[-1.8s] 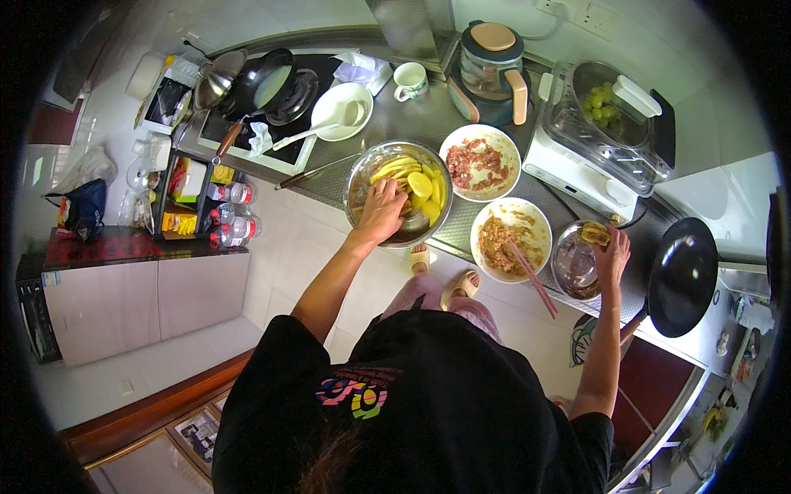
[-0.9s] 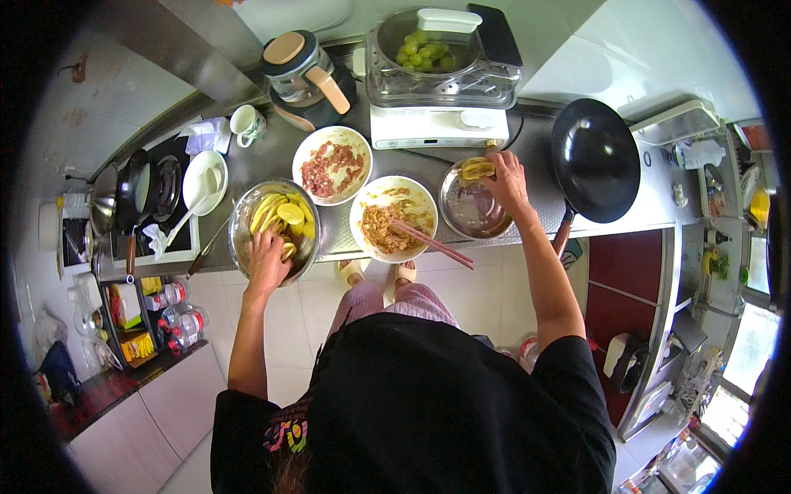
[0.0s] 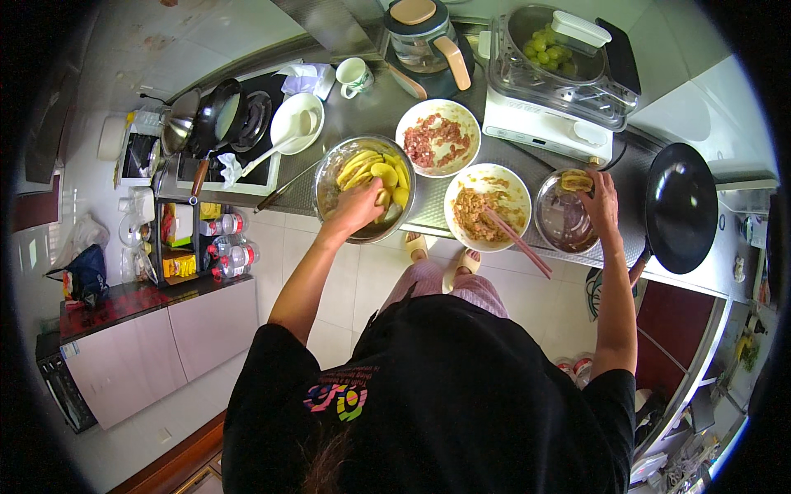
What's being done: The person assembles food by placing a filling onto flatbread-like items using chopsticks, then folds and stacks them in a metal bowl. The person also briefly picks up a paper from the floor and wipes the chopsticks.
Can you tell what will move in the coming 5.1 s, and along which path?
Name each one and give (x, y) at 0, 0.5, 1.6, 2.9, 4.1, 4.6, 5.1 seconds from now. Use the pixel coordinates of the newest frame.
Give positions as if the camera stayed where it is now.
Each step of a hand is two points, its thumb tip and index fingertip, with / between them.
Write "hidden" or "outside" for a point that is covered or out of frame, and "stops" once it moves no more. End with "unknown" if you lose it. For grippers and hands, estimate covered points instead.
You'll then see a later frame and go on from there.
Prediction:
small stack of stuffed potato slices: (381, 198) (377, 200) (582, 195) (576, 194) stops
left hand: (380, 206)/(377, 188) (379, 205)/(376, 190) (570, 200)/(581, 187) (363, 207)/(347, 186) (362, 205)/(361, 177) (359, 198)/(364, 177) (362, 197)/(361, 177)

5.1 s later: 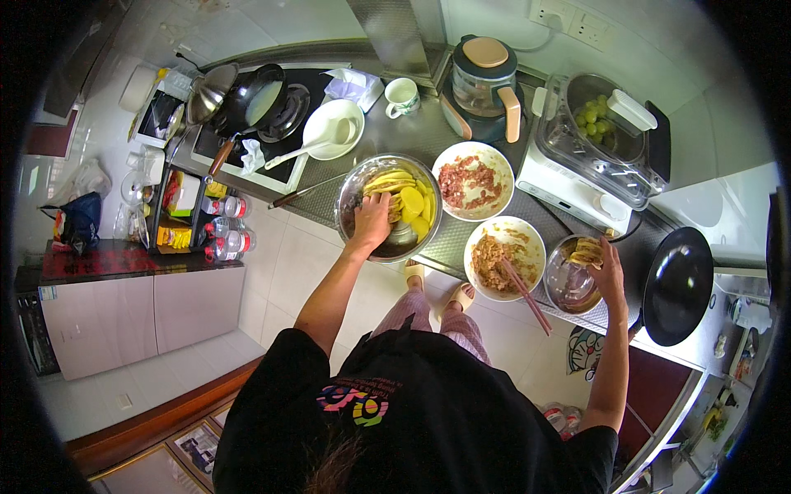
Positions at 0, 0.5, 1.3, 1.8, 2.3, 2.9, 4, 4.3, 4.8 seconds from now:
thick stack of stuffed potato slices: (389, 207) (373, 210) (575, 280) (582, 279) (581, 276) (583, 276) (575, 273) stops
left hand: (382, 219)/(385, 199) (374, 227)/(373, 195) (563, 282)/(575, 271) (572, 279)/(580, 272) (565, 281)/(576, 269) (571, 286)/(582, 264) (555, 276)/(563, 263) stops
right hand: (591, 268)/(602, 236) (586, 267)/(600, 237) (584, 268)/(594, 235) (594, 260)/(599, 246) (591, 257)/(595, 245) (597, 270)/(605, 259) (592, 278)/(593, 276) stops

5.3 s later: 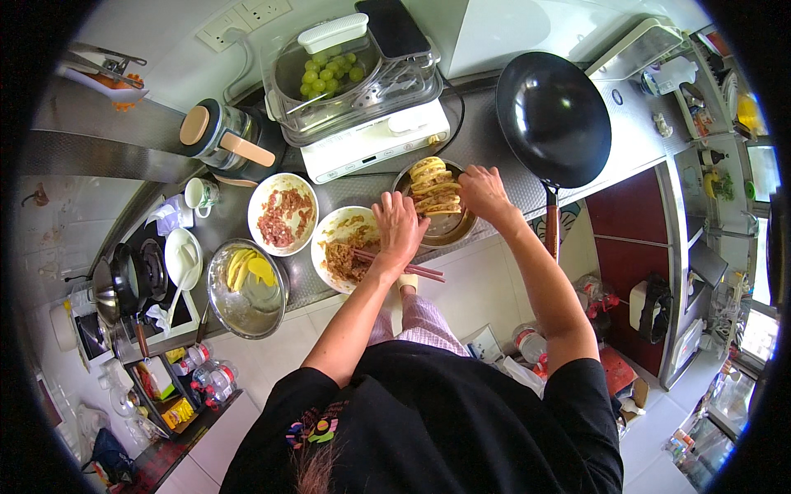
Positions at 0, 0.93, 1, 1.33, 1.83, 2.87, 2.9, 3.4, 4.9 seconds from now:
left hand: (427, 221)/(411, 205) (397, 226)/(395, 209) (399, 226)/(398, 212) (421, 227)/(409, 206) (423, 214)/(406, 196) (413, 218)/(405, 197) (415, 217)/(406, 196) (418, 211)/(411, 192) (409, 210)/(410, 181)
right hand: (463, 188)/(465, 186) (463, 187)/(465, 185) (466, 187)/(467, 185) (468, 189)/(469, 185) (469, 190)/(470, 186) (468, 189)/(468, 184) (468, 189)/(468, 184) (469, 189)/(468, 184) (455, 224)/(454, 199)

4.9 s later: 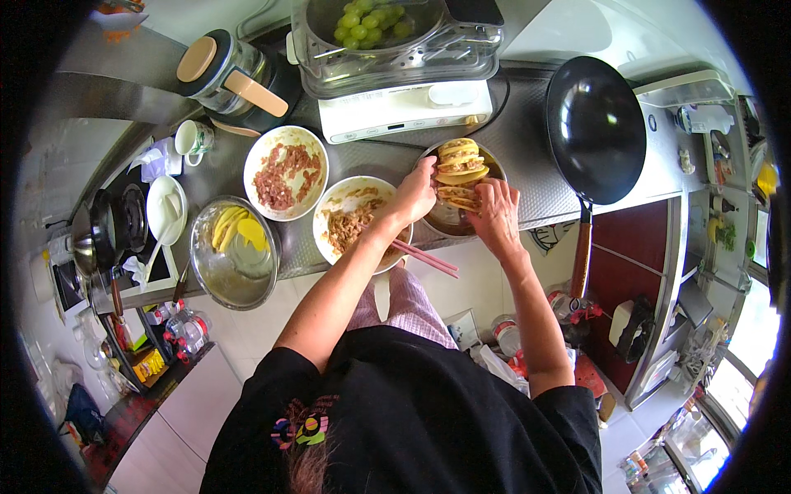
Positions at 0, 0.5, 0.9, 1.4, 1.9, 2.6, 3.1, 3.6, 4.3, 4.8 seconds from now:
left hand: (425, 188)/(432, 156) (429, 186)/(431, 160) (428, 190)/(429, 165) (429, 193)/(431, 165) (431, 190)/(433, 165) (422, 189)/(425, 165) (423, 187)/(423, 178) (425, 185)/(425, 180) (435, 182)/(430, 178) (441, 183)/(432, 177)
right hand: (472, 212)/(478, 187) (475, 211)/(480, 188) (489, 189)/(488, 170) (479, 183)/(487, 157) (475, 183)/(488, 156) (469, 178)/(483, 154) (467, 178)/(483, 153) (471, 182)/(483, 156) (476, 198)/(480, 175) (472, 186)/(473, 167)

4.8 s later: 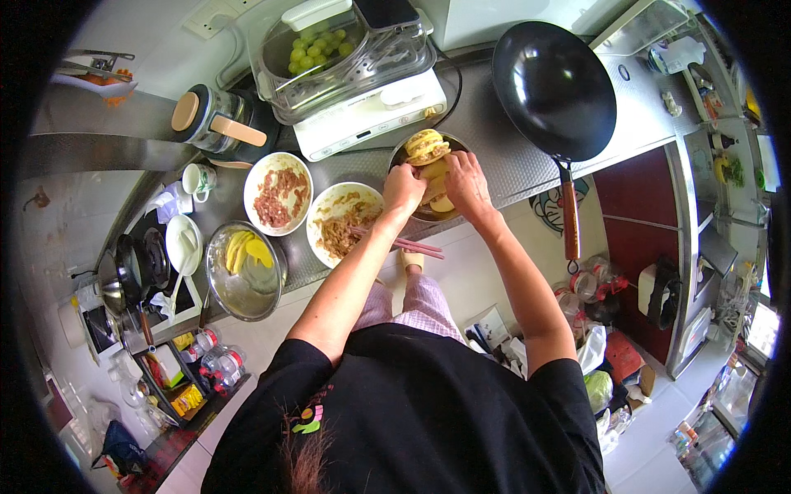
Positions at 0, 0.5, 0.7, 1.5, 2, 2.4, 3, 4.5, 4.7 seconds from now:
left hand: (423, 179)/(415, 175) (421, 182)/(421, 170) (422, 184)/(422, 172) (414, 184)/(412, 170) (417, 180)/(420, 171) (425, 202)/(427, 190) (421, 193)/(423, 176) stops
right hand: (451, 175)/(448, 157) (446, 179)/(447, 157) (445, 179)/(448, 160) (448, 177)/(443, 165) (446, 172)/(445, 160) (445, 171)/(450, 152) (455, 165)/(454, 150) (459, 202)/(455, 190) (453, 203)/(454, 187)

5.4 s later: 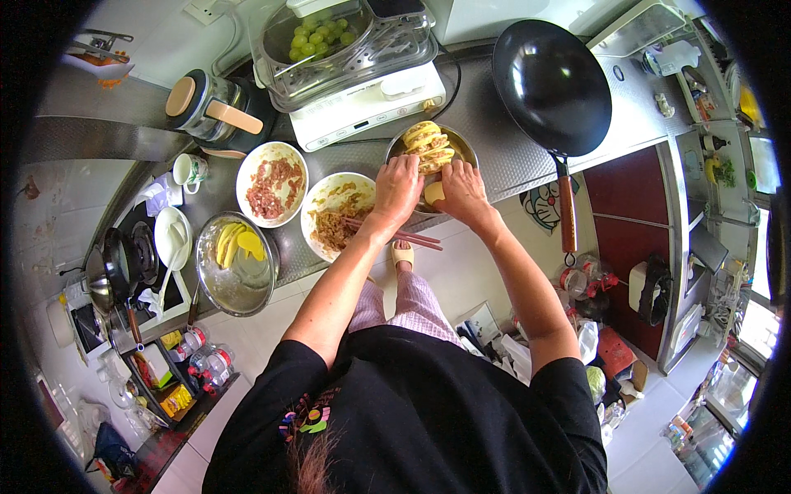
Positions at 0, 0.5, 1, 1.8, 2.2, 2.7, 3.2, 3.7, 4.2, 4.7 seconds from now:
left hand: (421, 178)/(416, 164) (420, 177)/(416, 164) (410, 182)/(410, 163) (405, 180)/(407, 163) (410, 192)/(407, 168) (357, 220)/(348, 205) (239, 252)/(222, 238) (244, 241)/(230, 223) stops
right hand: (440, 202)/(447, 173) (439, 203)/(448, 173) (437, 205)/(450, 173) (440, 182)/(439, 173) (439, 184)/(451, 166) (450, 178)/(461, 159) (460, 173)/(465, 159) stops

